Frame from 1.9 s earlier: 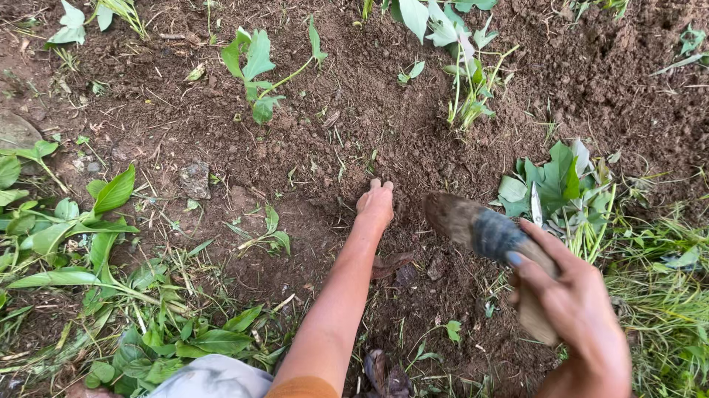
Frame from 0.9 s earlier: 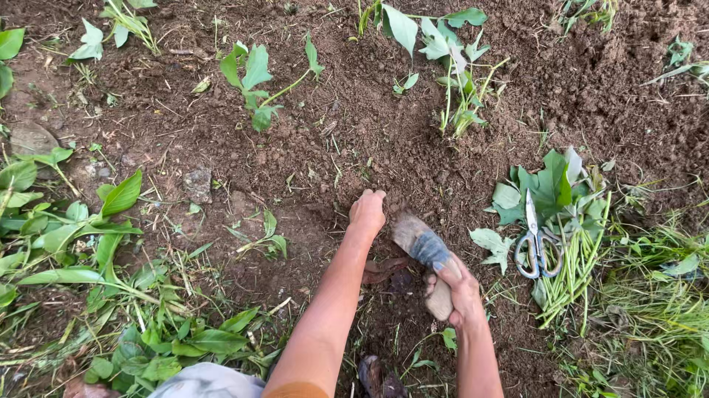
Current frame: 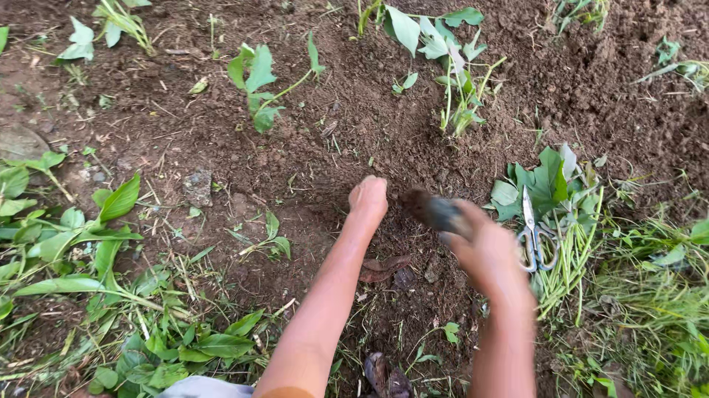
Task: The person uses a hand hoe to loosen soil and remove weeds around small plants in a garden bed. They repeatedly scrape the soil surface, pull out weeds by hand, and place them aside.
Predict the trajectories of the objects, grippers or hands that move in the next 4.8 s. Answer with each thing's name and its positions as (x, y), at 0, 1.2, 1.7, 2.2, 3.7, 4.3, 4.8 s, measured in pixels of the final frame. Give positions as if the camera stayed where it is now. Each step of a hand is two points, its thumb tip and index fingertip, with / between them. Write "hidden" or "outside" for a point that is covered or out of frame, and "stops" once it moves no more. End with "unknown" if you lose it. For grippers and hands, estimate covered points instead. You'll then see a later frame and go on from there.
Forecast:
hand hoe with wooden handle and wrapped blade: (443, 214) (437, 233) (428, 228) (474, 239) (437, 224) (447, 230) (421, 239)
left hand: (372, 199)/(381, 193) (380, 209)/(383, 192) (372, 199)/(377, 196) (372, 206)/(373, 196) (401, 215)/(403, 208) (410, 222)/(413, 220) (379, 219)/(382, 219)
right hand: (445, 242)/(459, 205) (447, 252)/(452, 223) (436, 252)/(445, 219) (486, 268)/(500, 230) (439, 239)/(451, 214) (444, 244)/(460, 221) (420, 258)/(435, 228)

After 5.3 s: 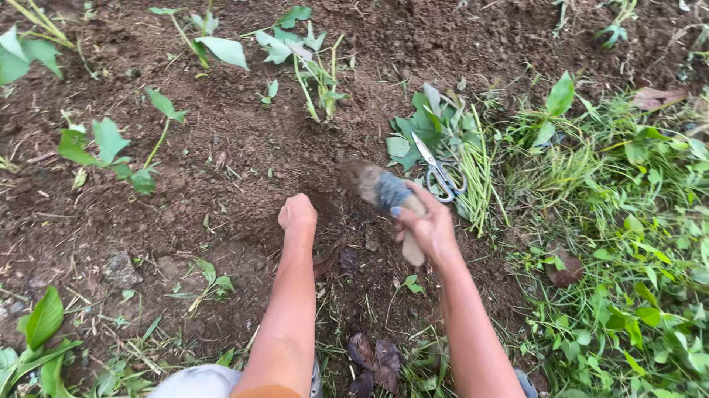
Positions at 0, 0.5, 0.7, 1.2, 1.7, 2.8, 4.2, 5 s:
hand hoe with wooden handle and wrapped blade: (391, 192) (456, 220) (465, 230) (470, 253) (462, 265) stops
blue-handled scissors: (434, 167) (434, 167) (434, 167) (434, 167) (460, 188) (487, 246) (511, 238) (521, 217)
leafy sweet potato cutting: hidden hidden hidden hidden hidden hidden (506, 170) (531, 153)
long-stemmed vine cutting: hidden hidden hidden hidden hidden hidden (522, 189) (555, 173)
left hand: (305, 211)/(306, 208) (383, 202)/(386, 201) (410, 202)/(414, 201) (435, 206)/(434, 189) (459, 206)/(456, 197) (471, 208)/(470, 203) (481, 208)/(480, 203) (504, 187)/(509, 186)
right hand: (395, 212)/(404, 179) (466, 236)/(473, 211) (479, 245)/(484, 220) (483, 271)/(493, 251) (497, 233)/(484, 229) (496, 250)/(479, 253) (518, 241)/(502, 236) (520, 219)/(509, 220)

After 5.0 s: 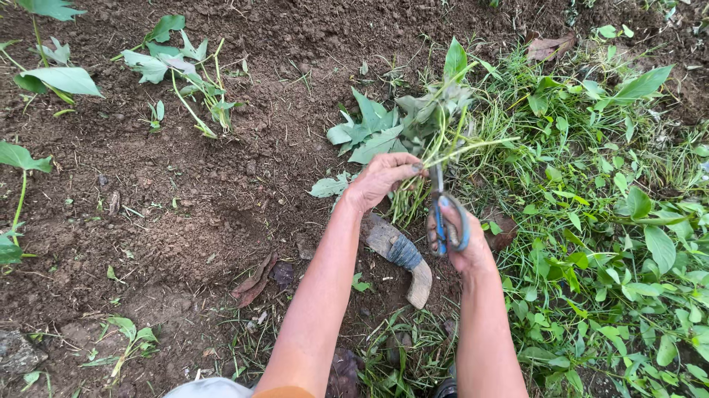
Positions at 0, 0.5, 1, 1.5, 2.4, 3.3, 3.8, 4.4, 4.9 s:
blue-handled scissors: (441, 199) (469, 201) (447, 197) (379, 219) (390, 213) (412, 219) (407, 217) (417, 216) (420, 223)
leafy sweet potato cutting: (436, 133) (419, 122) (343, 118) (335, 139) (350, 148) (373, 157) (370, 157) (354, 152) (360, 134)
long-stemmed vine cutting: (471, 145) (464, 103) (482, 179) stops
left hand: (417, 172)/(424, 169) (383, 146)/(389, 141) (334, 156)/(340, 155) (343, 191)/(344, 189) (359, 199)/(347, 189) (388, 207)/(390, 205) (382, 205)/(384, 203) (372, 193)/(372, 191) (388, 176)/(388, 173)
right hand: (437, 202)/(431, 204) (464, 203)/(464, 200) (446, 195)/(444, 197) (374, 222)/(375, 213) (382, 219)/(390, 205) (406, 220)/(411, 210) (400, 221)/(405, 210) (408, 220)/(414, 208) (412, 228)/(421, 217)

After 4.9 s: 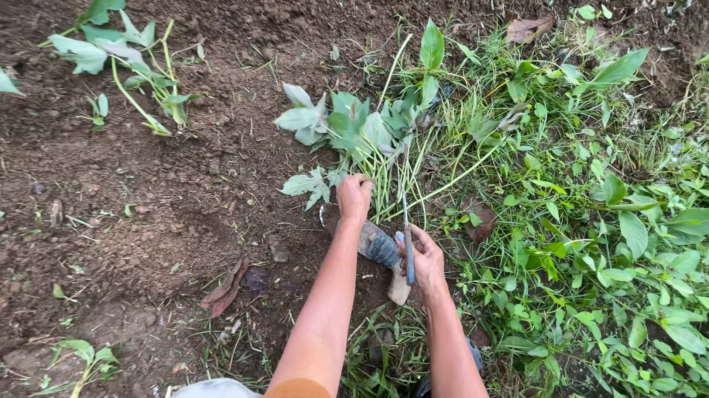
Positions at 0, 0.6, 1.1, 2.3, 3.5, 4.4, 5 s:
blue-handled scissors: (407, 234) (405, 231) (392, 221) (394, 209) (380, 189) stops
leafy sweet potato cutting: (338, 138) (351, 143) (319, 155) (296, 154) (203, 165) (180, 154) (159, 184)
left hand: (371, 182)/(370, 179) (367, 182)/(362, 181) (360, 170)/(362, 162) (330, 183)/(335, 174) (212, 216)/(220, 203) (188, 211)/(191, 200) (184, 217)/(182, 211)
right hand: (398, 240)/(407, 226) (397, 240)/(405, 222) (391, 227)/(393, 212) (387, 223)/(399, 204) (222, 156)/(210, 157) (172, 189)/(177, 187) (172, 202)/(165, 192)

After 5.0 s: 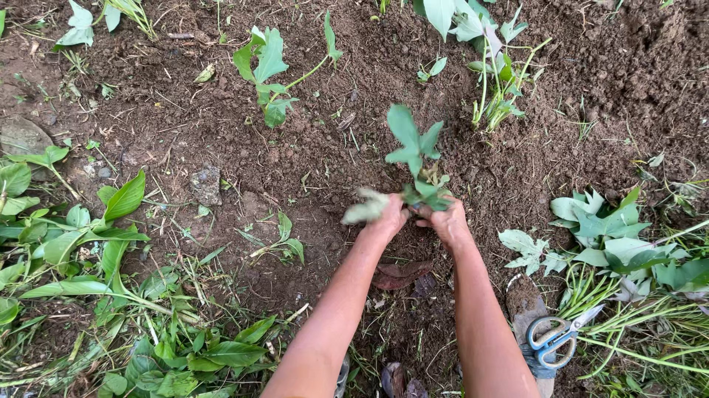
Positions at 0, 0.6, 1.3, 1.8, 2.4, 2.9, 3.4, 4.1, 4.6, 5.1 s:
hand hoe with wooden handle and wrapped blade: (536, 349) (536, 349) (536, 349) (536, 349) (536, 349) (536, 349) (522, 358) (553, 331) (469, 284) (585, 293)
leafy sweet potato cutting: (419, 180) (419, 182) (424, 171) (439, 182) (423, 192) (413, 193) (414, 192) (409, 188) (406, 188) (398, 185)
left hand: (406, 216)/(407, 209) (402, 214)/(404, 208) (373, 223)/(360, 177) (413, 218)/(421, 200) (407, 210)/(407, 206) (419, 216)/(404, 216) (418, 217)/(403, 219) (412, 213)/(400, 218) (412, 211)/(402, 202) (402, 208)/(395, 199)
right hand: (421, 205)/(420, 192) (425, 203)/(421, 198) (431, 195)/(421, 187) (431, 201)/(431, 192) (421, 230)/(436, 197) (504, 311)/(512, 297) (529, 345)/(537, 330) (573, 309)/(586, 293) (465, 321)/(480, 315) (603, 334)/(621, 303)

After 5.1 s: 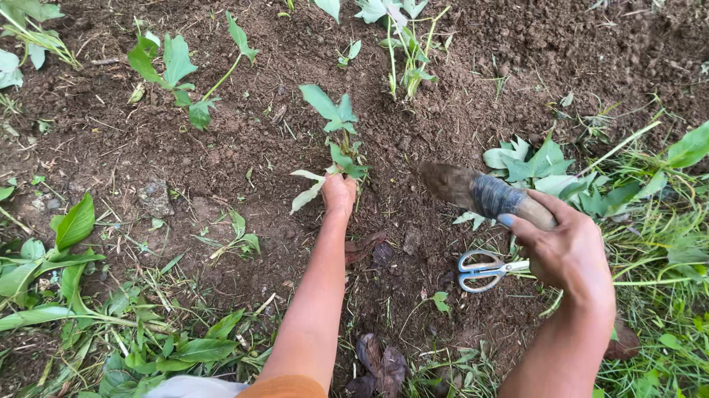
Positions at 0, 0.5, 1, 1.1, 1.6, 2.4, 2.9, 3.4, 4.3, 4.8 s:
hand hoe with wooden handle and wrapped blade: (494, 197) (442, 211) (444, 173) (446, 173) (410, 182) (408, 182) (454, 201) (424, 202) (443, 218) (450, 217)
left hand: (351, 173)/(344, 167) (355, 175)/(347, 170) (355, 175)/(348, 180) (354, 173)/(348, 173) (350, 171)/(344, 166) (345, 172)/(327, 149) (356, 179)/(346, 188) (354, 179)/(346, 176) (357, 178)/(348, 180) (357, 182)/(349, 185)
right hand: (501, 219)/(519, 195) (451, 227)/(463, 215) (453, 191)/(468, 170) (449, 190)/(455, 180) (425, 207)/(431, 176) (419, 212)/(424, 175) (473, 221)/(482, 202) (434, 234)/(449, 207) (463, 232)/(459, 226) (461, 226)/(457, 219)

